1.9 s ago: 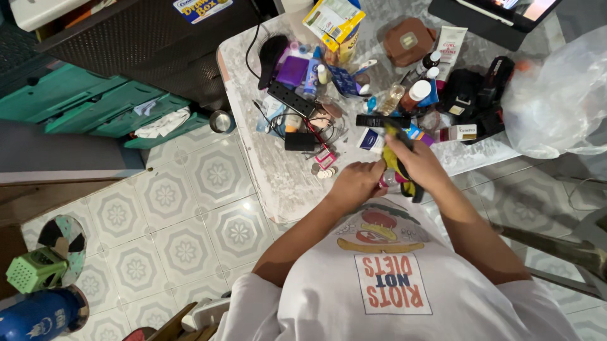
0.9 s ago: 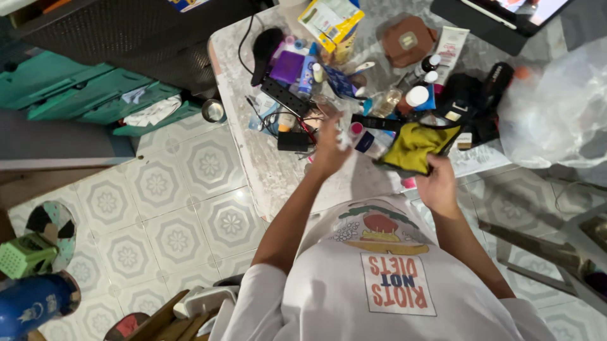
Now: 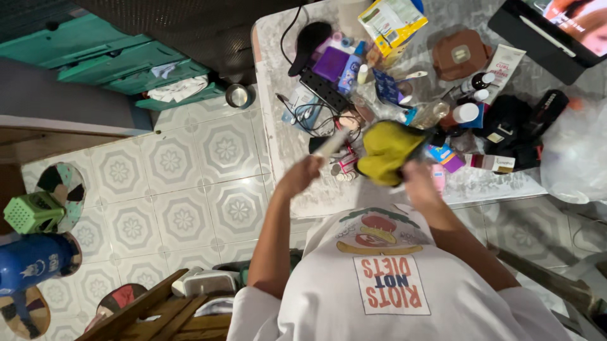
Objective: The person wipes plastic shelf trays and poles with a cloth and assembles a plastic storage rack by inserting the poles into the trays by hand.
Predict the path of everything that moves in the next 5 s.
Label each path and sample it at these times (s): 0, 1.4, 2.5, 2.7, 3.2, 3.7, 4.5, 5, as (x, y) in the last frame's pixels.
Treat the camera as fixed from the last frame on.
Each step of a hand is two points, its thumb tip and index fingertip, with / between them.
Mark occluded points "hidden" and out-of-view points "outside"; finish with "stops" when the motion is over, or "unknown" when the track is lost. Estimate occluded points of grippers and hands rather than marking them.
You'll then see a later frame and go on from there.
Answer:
yellow and grey cloth: (389, 152) (543, 112) (376, 156) (358, 139) (355, 121) (297, 161) (364, 194) (384, 208)
white lotion bottle with orange cap: (332, 145) (411, 173) hidden hidden hidden (384, 153) stops
blue spray bottle: (351, 68) (351, 68) (350, 67) (335, 85) (332, 158) (304, 138) (333, 199) (379, 127)
left hand: (319, 162)/(317, 166) (387, 184)/(381, 173) (351, 89)/(332, 84) (330, 113)/(322, 111) (313, 170)/(317, 160) (280, 186)/(283, 169) (323, 205)/(326, 191) (379, 137)/(382, 125)
right hand: (406, 157)/(394, 142) (572, 107)/(570, 92) (394, 168)/(388, 154) (361, 160)/(367, 144) (367, 109)/(349, 116) (278, 173)/(303, 155) (375, 194)/(355, 196) (400, 212)/(392, 199)

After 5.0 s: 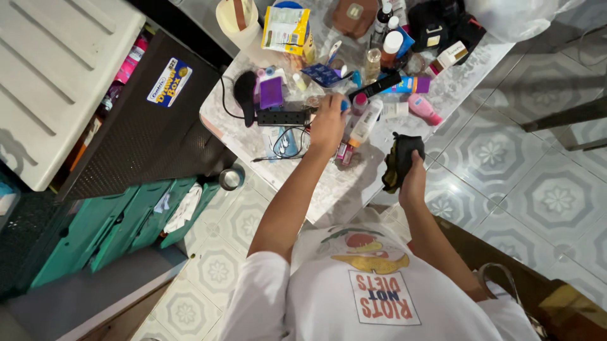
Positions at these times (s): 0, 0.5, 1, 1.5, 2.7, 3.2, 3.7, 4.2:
yellow and grey cloth: (402, 161) (388, 158) (363, 155) (352, 152) hidden (195, 232) (137, 336) outside
yellow and white pouch: (285, 30) (285, 30) (294, 91) (325, 128) (329, 113) (329, 113) hidden hidden
wafer stick jar with blue lid: (296, 52) (296, 52) (296, 52) (296, 52) (305, 153) (210, 223) (134, 337) outside
left hand: (348, 111)/(342, 101) (285, 81)/(279, 51) (271, 89)/(277, 78) (301, 128)/(316, 118) (270, 202)/(225, 118) (222, 248)/(160, 232) outside outside
right hand: (417, 153)/(402, 149) (399, 157)/(387, 151) (371, 157)/(369, 152) (362, 160)/(360, 151) (314, 146)/(301, 140) (219, 254)/(204, 229) (129, 339)/(112, 327) outside

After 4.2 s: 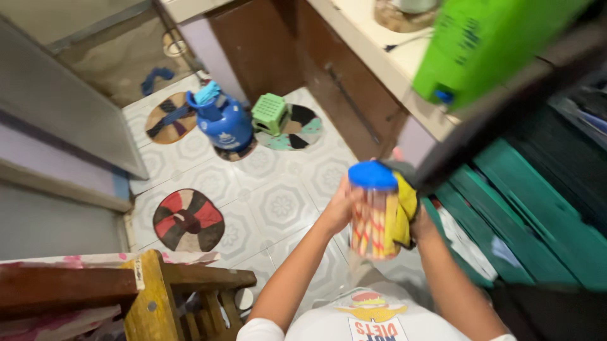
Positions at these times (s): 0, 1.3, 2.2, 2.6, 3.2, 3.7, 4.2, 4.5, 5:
yellow and grey cloth: (403, 207) (297, 3) outside outside outside (325, 79) (331, 217) (380, 267) outside
wafer stick jar with blue lid: (375, 210) outside outside outside outside hidden hidden hidden hidden
left hand: (364, 187)/(361, 168) outside outside outside outside (332, 63)/(336, 61) (352, 199)/(362, 199) (416, 273)/(421, 276) outside
right hand: (408, 179)/(398, 151) outside outside outside outside (313, 84)/(316, 95) (332, 236)/(337, 236) (352, 283)/(360, 290) outside

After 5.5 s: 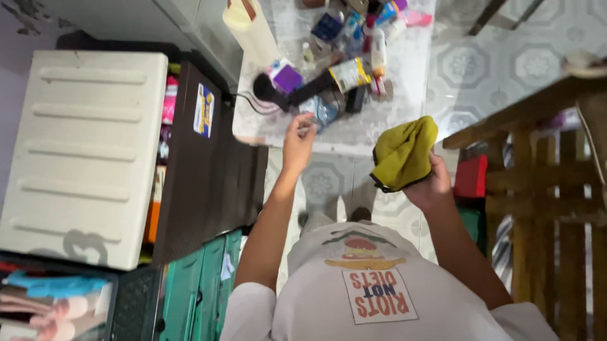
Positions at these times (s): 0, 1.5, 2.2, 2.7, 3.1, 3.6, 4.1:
yellow and grey cloth: (404, 153) (425, 48) (454, 30) (466, 44) (479, 38) (462, 12) (431, 40)
yellow and white pouch: (349, 74) (349, 74) (349, 74) (349, 74) (349, 74) (349, 74) (350, 87)
small pale yellow bottle with white cap: (307, 52) (415, 57) (426, 105) (431, 52) (412, 50) (393, 48) (393, 48)
left hand: (315, 128)/(312, 116) (415, 69)/(408, 63) (439, 106)/(431, 109) (439, 59)/(430, 50) (401, 41)/(403, 39) (385, 82)/(375, 68) (346, 94)/(341, 104)
right hand: (431, 151)/(409, 137) (428, 80)/(410, 89) (429, 73)/(430, 91) (470, 65)/(447, 72) (482, 64)/(462, 72) (476, 52)/(449, 52) (452, 73)/(432, 72)

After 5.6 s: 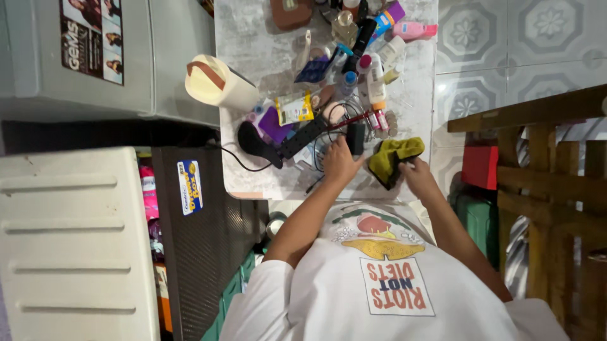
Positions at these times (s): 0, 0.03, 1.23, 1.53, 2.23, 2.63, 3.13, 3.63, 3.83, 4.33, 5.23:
black power adapter with cable: (355, 138) (353, 139) (420, 163) (360, 198) (346, 198) (339, 195) (346, 196) (359, 211) (357, 207) (424, 161) (395, 223)
left hand: (363, 156)/(344, 140) (362, 156)/(344, 141) (348, 199)/(354, 205) (364, 172)/(373, 174) (348, 198)/(339, 192) (259, 142)/(276, 150) (326, 174)/(327, 175) (369, 166)/(371, 165) (408, 190)/(405, 198) (400, 186)/(397, 179) (395, 221)/(388, 215)
right hand: (401, 165)/(407, 154) (399, 167)/(409, 155) (412, 156)/(397, 154) (367, 187)/(347, 179) (355, 191)/(356, 191) (391, 205)/(389, 215) (497, 154)/(478, 147) (441, 165)/(436, 189) (472, 136)/(451, 133) (483, 134)/(477, 150) (394, 199)/(409, 212)

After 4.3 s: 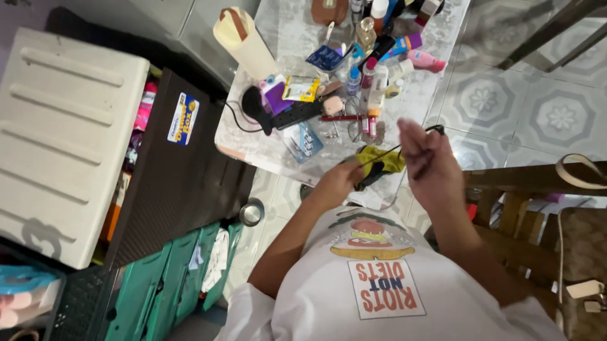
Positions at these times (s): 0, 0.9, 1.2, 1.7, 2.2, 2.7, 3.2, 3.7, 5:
black power adapter with cable: (389, 153) (344, 199) (338, 206) (298, 256) (279, 292) (258, 308) (224, 316) (155, 309) outside
left hand: (362, 171)/(363, 167) (344, 194)/(342, 189) (335, 201)/(329, 199) (296, 257)/(286, 256) (269, 292)/(265, 292) (247, 313)/(252, 308) (210, 327)/(219, 320) (141, 315)/(156, 311) outside
right hand: (443, 141)/(433, 151) (351, 175)/(360, 192) (333, 187)/(338, 197) (319, 236)/(318, 240) (282, 289)/(286, 283) (253, 296)/(248, 287) (228, 299)/(235, 300) (145, 306)/(145, 302) outside

